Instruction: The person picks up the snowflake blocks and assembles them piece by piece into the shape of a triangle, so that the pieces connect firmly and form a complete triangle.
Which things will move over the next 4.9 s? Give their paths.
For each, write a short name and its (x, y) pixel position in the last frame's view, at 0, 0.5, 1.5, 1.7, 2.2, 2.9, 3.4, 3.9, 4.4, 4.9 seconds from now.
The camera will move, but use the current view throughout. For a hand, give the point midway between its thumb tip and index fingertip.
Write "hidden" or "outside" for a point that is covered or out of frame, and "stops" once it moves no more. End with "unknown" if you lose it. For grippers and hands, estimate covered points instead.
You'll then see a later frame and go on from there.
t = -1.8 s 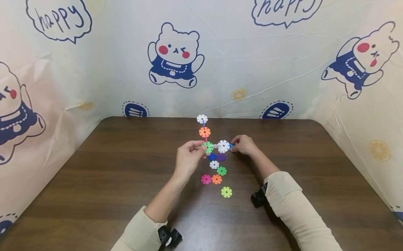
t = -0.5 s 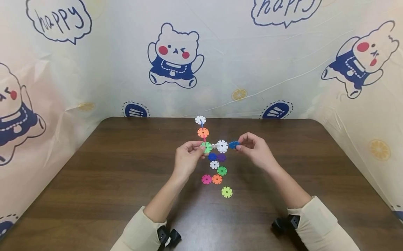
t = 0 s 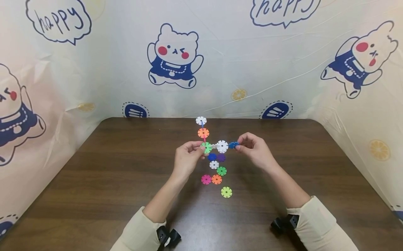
right hand: (231, 146) (231, 146) (228, 149) (228, 150) (227, 150) (227, 151) stops

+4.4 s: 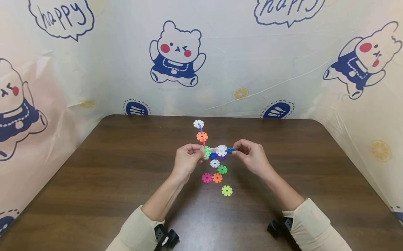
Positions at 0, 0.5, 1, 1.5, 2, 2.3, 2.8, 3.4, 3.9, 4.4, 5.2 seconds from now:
multicolored snowflake block assembly: (207, 149) (208, 149) (207, 150) (210, 148) (208, 145) (206, 152) (206, 155) (207, 157) (201, 154) (200, 154) (207, 158)
light blue snowflake block: (230, 150) (231, 150) (230, 150) (232, 147) (230, 145) (225, 148) (221, 152) (216, 151) (209, 145) (209, 145) (215, 150)
yellow snowflake block: (227, 190) (227, 190) (227, 190) (227, 190) (227, 190) (227, 190) (227, 190) (227, 190) (227, 190) (226, 190) (224, 168)
left hand: (199, 150) (200, 150) (199, 150) (201, 149) (197, 142) (199, 138) (214, 154) (208, 151) (201, 145) (200, 145) (206, 150)
right hand: (227, 152) (227, 152) (227, 152) (226, 150) (227, 146) (222, 150) (216, 155) (217, 165) (220, 187) (221, 192) (220, 168)

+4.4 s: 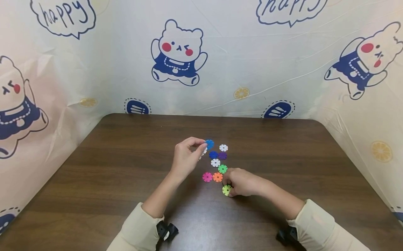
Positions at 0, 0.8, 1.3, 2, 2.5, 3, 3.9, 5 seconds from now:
multicolored snowflake block assembly: (201, 153) (208, 157) (209, 159) (192, 152) (189, 152) (189, 153) (186, 151) (183, 150)
light blue snowflake block: (210, 144) (216, 149) (218, 151) (218, 151) (218, 151) (217, 152) (213, 149) (211, 147)
yellow snowflake block: (227, 190) (225, 167) (228, 150) (226, 149) (225, 149) (223, 151) (220, 148) (217, 146)
left hand: (201, 145) (208, 150) (210, 152) (210, 153) (211, 153) (210, 154) (206, 152) (204, 150)
right hand: (222, 192) (221, 167) (225, 150) (223, 148) (221, 149) (219, 151) (221, 144) (218, 148)

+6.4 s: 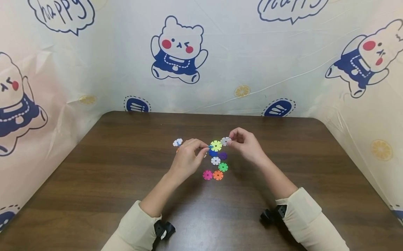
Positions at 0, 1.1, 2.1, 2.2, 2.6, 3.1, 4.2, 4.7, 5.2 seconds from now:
multicolored snowflake block assembly: (183, 150) (187, 151) (196, 155) (197, 155) (200, 154) (201, 158) (202, 156) (188, 146) (180, 142)
light blue snowflake block: (210, 147) (210, 148) (210, 149) (212, 148) (218, 145) (220, 148) (221, 147) (204, 135) (194, 130)
yellow snowflake block: (216, 146) (215, 147) (217, 146) (219, 145) (226, 142) (228, 144) (228, 143) (209, 130) (198, 124)
white snowflake block: (225, 141) (225, 144) (225, 142) (227, 141) (234, 138) (237, 140) (237, 140) (213, 127) (201, 122)
left hand: (202, 149) (202, 150) (200, 146) (196, 142) (171, 132) (176, 141) (173, 134) (163, 126) (157, 125)
right hand: (223, 141) (221, 143) (221, 141) (223, 140) (230, 139) (232, 141) (231, 140) (223, 152) (218, 166)

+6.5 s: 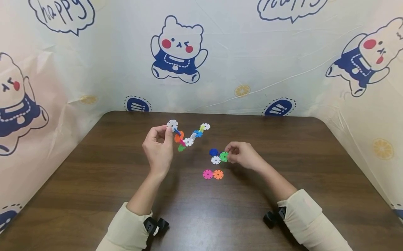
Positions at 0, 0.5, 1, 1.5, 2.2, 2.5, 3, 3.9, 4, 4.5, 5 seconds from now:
multicolored snowflake block assembly: (184, 145) (197, 151) (204, 153) (207, 154) (207, 155) (206, 155) (207, 154) (195, 155) (193, 154) stops
light blue snowflake block: (198, 134) (212, 143) (217, 148) (219, 151) (214, 153) (213, 153) (214, 154) (204, 156) (201, 154) stops
yellow snowflake block: (202, 129) (210, 135) (217, 142) (226, 149) (221, 149) (218, 150) (223, 153) (209, 153) (207, 151) stops
white snowflake block: (206, 126) (220, 136) (225, 143) (230, 150) (223, 149) (222, 150) (227, 154) (212, 154) (210, 151) stops
green snowflake block: (224, 157) (221, 141) (220, 138) (218, 137) (217, 139) (216, 139) (216, 138) (200, 133) (197, 132) stops
left hand: (163, 127) (184, 135) (195, 141) (200, 144) (201, 146) (202, 146) (202, 146) (187, 140) (185, 139) stops
right hand: (221, 156) (219, 142) (218, 138) (215, 137) (213, 138) (213, 138) (212, 137) (212, 140) (212, 141) (214, 148) (216, 155)

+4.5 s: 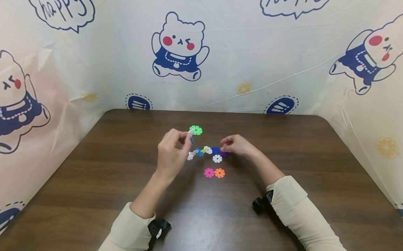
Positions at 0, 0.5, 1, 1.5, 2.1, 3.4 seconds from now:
multicolored snowflake block assembly: (192, 153) (192, 153) (192, 154) (193, 155) (195, 157) (201, 156)
light blue snowflake block: (200, 152) (200, 152) (200, 154) (202, 155) (205, 158) (213, 162)
yellow snowflake block: (205, 150) (205, 150) (206, 151) (207, 153) (210, 157) (221, 163)
white snowflake block: (208, 150) (208, 150) (209, 151) (210, 152) (214, 157) (225, 165)
green snowflake block: (196, 130) (196, 130) (197, 131) (199, 131) (202, 134) (209, 139)
purple snowflake block: (224, 153) (224, 153) (225, 154) (224, 153) (223, 141) (221, 138)
left hand: (182, 137) (184, 137) (184, 138) (186, 138) (189, 139) (192, 142)
right hand: (215, 147) (217, 153) (219, 154) (219, 152) (220, 139) (217, 137)

